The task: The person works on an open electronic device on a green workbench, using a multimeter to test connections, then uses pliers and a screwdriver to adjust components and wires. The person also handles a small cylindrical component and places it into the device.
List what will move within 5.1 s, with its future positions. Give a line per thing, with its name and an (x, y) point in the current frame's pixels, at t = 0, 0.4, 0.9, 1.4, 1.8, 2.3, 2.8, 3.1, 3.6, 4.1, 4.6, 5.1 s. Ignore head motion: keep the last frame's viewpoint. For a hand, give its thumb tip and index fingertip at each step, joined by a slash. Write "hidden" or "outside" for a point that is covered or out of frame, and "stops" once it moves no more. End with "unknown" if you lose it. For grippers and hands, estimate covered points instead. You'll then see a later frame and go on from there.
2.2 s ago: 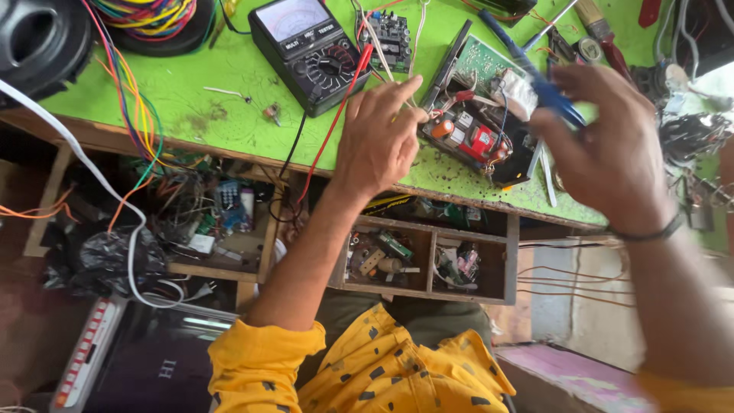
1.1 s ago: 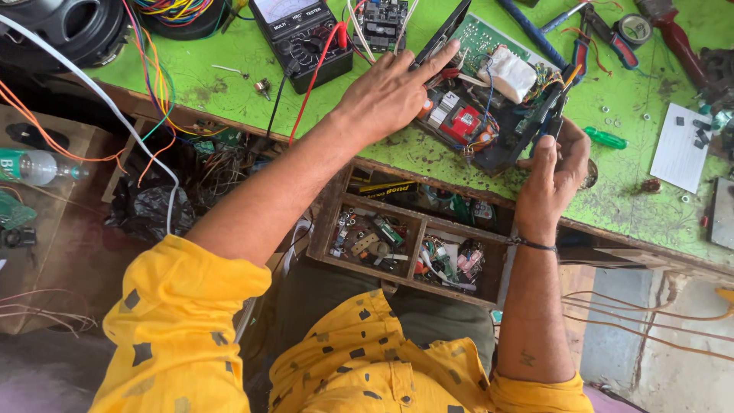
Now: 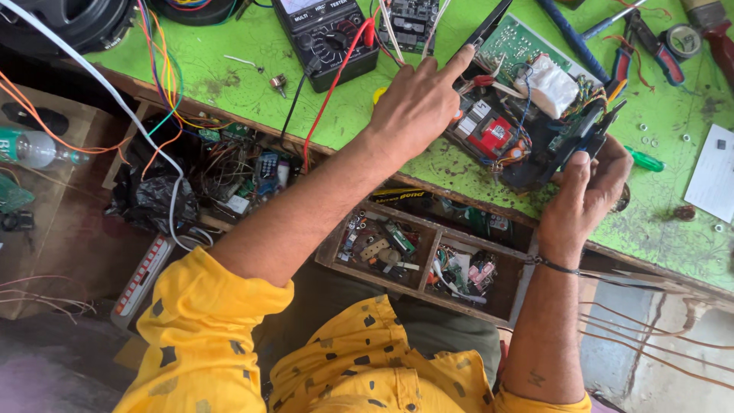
blue-handled pliers: (586, 139) (596, 144) (660, 138) (465, 89) (459, 71) (455, 73) (449, 77) (449, 123) stops
open black electronic device with circuit boards: (522, 106) (528, 109) (496, 113) (478, 111) (472, 110) (473, 111) (469, 110) (473, 110) (474, 110) (465, 107) stops
left hand: (438, 110)/(432, 114) (448, 113)/(434, 115) (391, 81)/(410, 69) (439, 115)/(448, 92) (438, 114)/(447, 88) (435, 113)/(448, 88) (434, 110)/(446, 88) (441, 119)/(447, 95) (444, 117)/(444, 90) (439, 115)/(438, 85) stops
right hand: (583, 153)/(591, 143) (587, 161)/(605, 143) (676, 170)/(688, 112) (469, 127)/(462, 102) (459, 124)/(437, 103) (451, 126)/(433, 105) (442, 121)/(430, 104) (466, 141)/(466, 97) (462, 126)/(465, 85) (463, 141)/(456, 85) (463, 136)/(452, 85) (461, 130)/(461, 88)

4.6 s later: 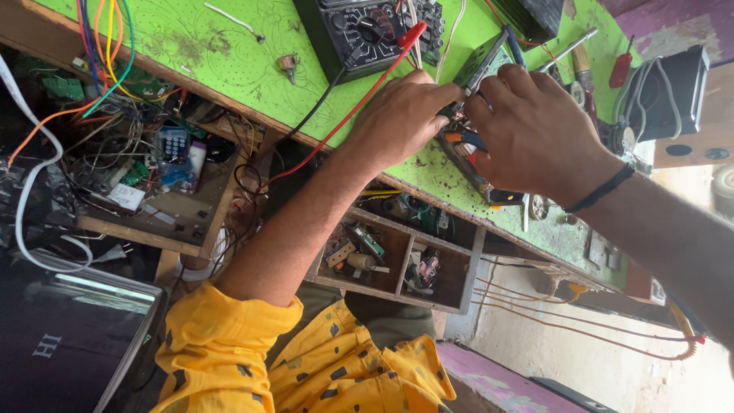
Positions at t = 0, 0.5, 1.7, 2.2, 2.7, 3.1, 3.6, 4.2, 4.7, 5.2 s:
blue-handled pliers: (471, 137) (470, 132) (472, 132) (475, 136) (483, 100) (481, 102) (460, 106) (467, 132) (463, 112) (461, 120)
right hand: (484, 153)/(481, 104) (481, 146)/(485, 108) (477, 147)/(485, 103) (481, 157)/(490, 105) (482, 132)/(473, 96) (474, 135)/(472, 110) (471, 134)/(476, 114) (472, 153)/(483, 115) (471, 143)/(474, 114) (468, 145)/(475, 109)

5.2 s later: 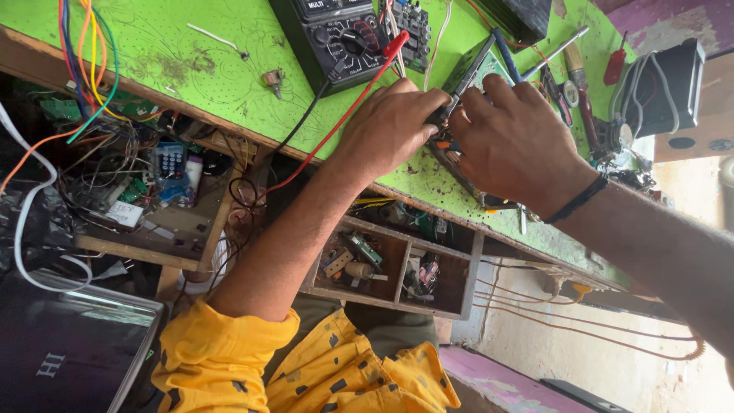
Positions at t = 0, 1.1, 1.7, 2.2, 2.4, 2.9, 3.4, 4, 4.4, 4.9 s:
blue-handled pliers: (455, 133) (464, 145) (454, 129) (453, 126) (451, 126) (451, 128) (453, 131) stops
left hand: (434, 135)/(441, 98) (428, 132)/(443, 95) (413, 124)/(441, 95) (414, 120)/(440, 96) (415, 120)/(442, 95) (417, 122)/(442, 96) stops

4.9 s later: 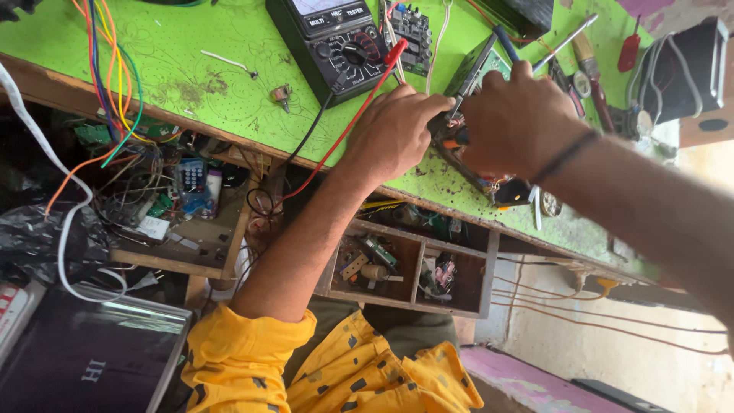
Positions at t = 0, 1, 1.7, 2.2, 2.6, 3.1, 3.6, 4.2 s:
blue-handled pliers: (461, 134) (456, 137) (482, 101) (486, 96) (451, 138) (459, 135) stops
right hand: (467, 154)/(487, 119) (464, 147)/(484, 125) (471, 139)/(469, 113) (478, 144)/(473, 113) (459, 155)/(487, 138) (470, 139)/(471, 109) (471, 133)/(470, 111) (473, 144)/(471, 117)

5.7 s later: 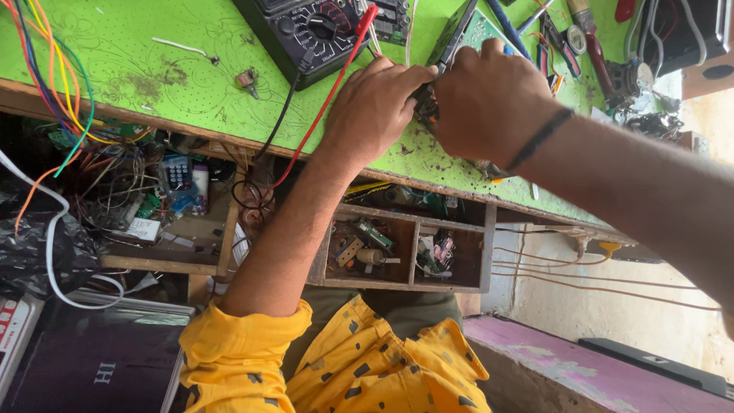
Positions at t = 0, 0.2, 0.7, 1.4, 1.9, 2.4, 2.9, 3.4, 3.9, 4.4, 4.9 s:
blue-handled pliers: hidden (446, 114) (484, 44) (483, 44) (481, 45) (483, 42) (485, 40) (528, 99) (559, 140) (582, 171) (558, 161)
left hand: (414, 104)/(430, 71) (413, 105)/(429, 71) (413, 103)/(428, 66) (415, 105)/(429, 65) (416, 104)/(429, 64) (412, 106)/(420, 80) (414, 105)/(427, 67) (413, 104)/(430, 67) (414, 96)/(421, 59) (376, 138)/(381, 128) (374, 133)/(373, 123)
right hand: (450, 120)/(461, 93) (461, 115)/(458, 83) (455, 102)/(452, 76) (458, 106)/(447, 78) (457, 106)/(447, 81) (442, 111)/(455, 100) (454, 104)/(455, 81) (455, 103)/(466, 94) (453, 122)/(472, 100) (569, 177)/(597, 166) (548, 170)/(577, 161)

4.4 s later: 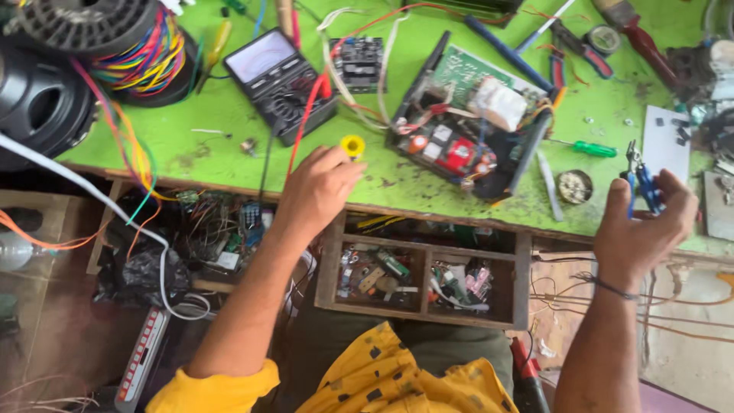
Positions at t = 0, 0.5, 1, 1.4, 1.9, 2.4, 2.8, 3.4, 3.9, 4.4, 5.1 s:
blue-handled pliers: (640, 184) (603, 174) (624, 171) (624, 171) (624, 171) (624, 171) (624, 171) hidden hidden hidden hidden
left hand: (359, 176)/(363, 167) (359, 172)/(357, 163) (575, 148)/(570, 151) (521, 139)/(518, 133) (424, 133)/(422, 111) (395, 133)/(401, 116) (393, 128)/(392, 113) (404, 130)/(401, 114) stops
right hand: (621, 193)/(659, 176) (588, 187)/(628, 173) (567, 157)/(594, 136) (534, 136)/(538, 126) (500, 154)/(493, 148) (507, 154)/(496, 142) (498, 155)/(488, 146) (507, 156)/(498, 143) (506, 157)/(500, 149) (517, 148)/(495, 146) (519, 154)/(494, 148)

